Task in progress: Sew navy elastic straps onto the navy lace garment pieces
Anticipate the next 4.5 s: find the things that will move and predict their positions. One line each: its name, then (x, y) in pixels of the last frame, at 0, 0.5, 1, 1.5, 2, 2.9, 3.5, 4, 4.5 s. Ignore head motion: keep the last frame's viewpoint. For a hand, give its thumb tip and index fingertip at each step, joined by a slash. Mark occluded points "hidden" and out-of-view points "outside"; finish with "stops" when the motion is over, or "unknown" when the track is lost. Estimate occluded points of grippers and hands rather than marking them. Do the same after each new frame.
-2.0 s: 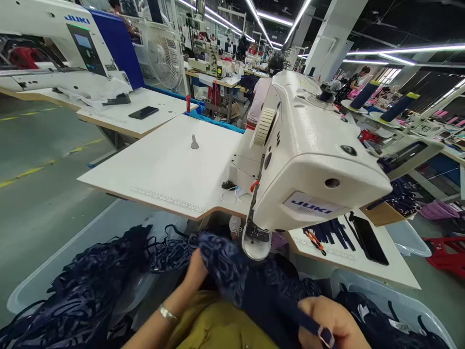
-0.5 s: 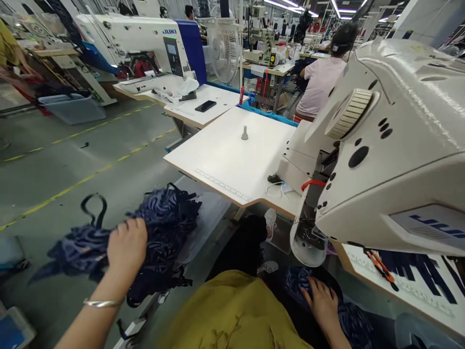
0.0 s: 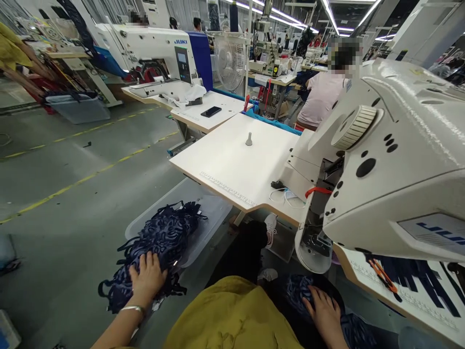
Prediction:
navy lace bra with straps: (147, 264) (131, 273) (131, 273) (131, 273) hidden hidden hidden hidden hidden
navy lace bra piece: (304, 294) (304, 294) (304, 294) (305, 295) (305, 301) (303, 293) (306, 275) (310, 282) (313, 285)
left hand: (165, 266)/(160, 254) (173, 263)/(171, 252) (176, 268)/(175, 259) (203, 258)/(201, 251) (287, 258)/(296, 268) (336, 283)/(338, 272) (320, 266)/(337, 258) (305, 260)/(323, 249) (310, 260)/(325, 247)
right hand: (307, 296)/(307, 288) (306, 299)/(307, 291) (306, 296)/(304, 289) (322, 304)/(318, 298) (349, 345)/(340, 340) (338, 294)/(333, 291) (342, 251)/(338, 253) (340, 245)/(329, 239) (337, 244)/(325, 238)

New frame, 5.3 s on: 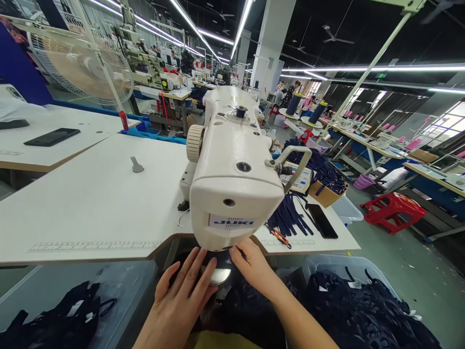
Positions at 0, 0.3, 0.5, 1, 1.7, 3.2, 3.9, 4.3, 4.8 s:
navy lace bra piece: (236, 299) (240, 299) (240, 296) (208, 289) (233, 300) (226, 287) (219, 287) (226, 300) (232, 291)
navy elastic strap: hidden hidden hidden hidden hidden hidden (248, 248) (250, 232) (241, 240)
right hand: (232, 248)/(223, 250) (236, 251)/(236, 244) (241, 261)/(240, 262) (232, 262)/(229, 264) (234, 246)/(233, 244) (288, 225)/(290, 228) (245, 249)/(241, 251) (240, 241)/(242, 241) (232, 246)/(235, 246)

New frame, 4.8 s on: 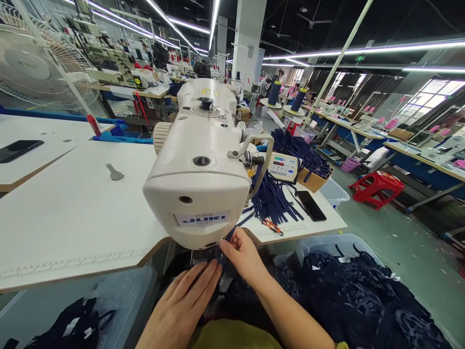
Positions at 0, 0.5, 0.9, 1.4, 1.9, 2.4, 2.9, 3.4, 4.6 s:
navy lace bra piece: (224, 286) (224, 289) (226, 286) (231, 282) (235, 280) (235, 281) (235, 286) (236, 283) (204, 276)
left hand: (199, 296)/(222, 273) (205, 297)/(223, 273) (197, 295)/(221, 272) (208, 285)/(221, 263) (220, 272)/(220, 255) (221, 272)/(220, 252) (218, 275)/(218, 252) (216, 281)/(222, 260) (207, 288)/(197, 267)
right hand: (221, 242)/(224, 242) (221, 242)/(224, 243) (221, 244)/(224, 243) (218, 233)/(218, 236) (216, 231)/(212, 230) (215, 232)/(211, 236) (216, 232)/(211, 231) (214, 231)/(208, 227) unknown

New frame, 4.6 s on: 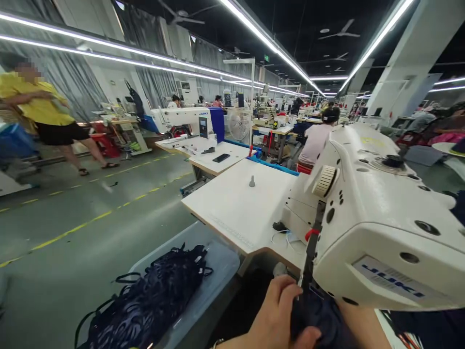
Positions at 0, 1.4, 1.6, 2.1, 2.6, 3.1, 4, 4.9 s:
navy lace bra piece: (320, 315) outside outside outside outside outside outside outside
navy elastic strap: hidden hidden (325, 337) (326, 338) outside outside outside outside
left hand: (318, 332)/(305, 296) (274, 291)/(279, 303) (316, 341)/(318, 340) (312, 336)/(315, 344) outside outside outside (328, 348)/(316, 342)

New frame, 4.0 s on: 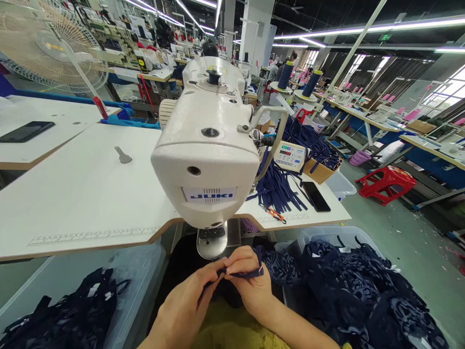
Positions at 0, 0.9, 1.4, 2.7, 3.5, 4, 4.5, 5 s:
navy lace bra piece: (224, 293) (221, 287) (216, 272) (232, 264) (220, 285) (219, 287) (217, 280) (220, 266)
navy elastic strap: (246, 274) (235, 255) (228, 239) hidden (231, 248) (239, 265) (223, 245) (224, 230)
left hand: (216, 281)/(217, 276) (218, 269)/(213, 271) (201, 269)/(212, 256) (213, 259)/(219, 241) (211, 267)/(217, 265) (209, 271)/(217, 263) (212, 264)/(205, 263) (201, 266)/(221, 253)
right hand: (227, 276)/(229, 275) (225, 262)/(222, 263) (221, 244)/(220, 237) (224, 219)/(224, 224) (222, 265)/(224, 265) (225, 267)/(225, 276) (218, 254)/(216, 253) (221, 236)/(224, 229)

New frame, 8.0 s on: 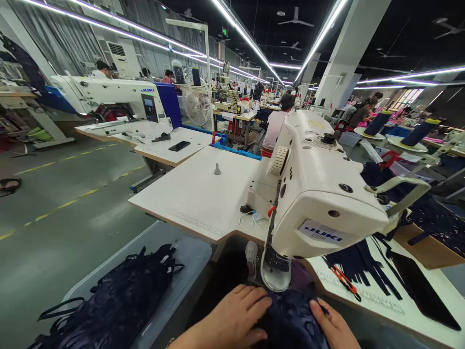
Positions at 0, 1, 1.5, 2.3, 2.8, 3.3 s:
navy lace bra piece: (291, 320) (274, 310) (282, 301) (298, 306) (300, 304) (296, 303)
left hand: (264, 334)/(269, 300) (272, 323)/(272, 308) (267, 271)/(279, 260) (271, 269)/(286, 263) (272, 270)/(285, 262) (265, 269)/(280, 260)
right hand: (311, 301)/(305, 303) (283, 287)/(280, 301) (284, 267)/(282, 265) (291, 246)/(288, 241) stops

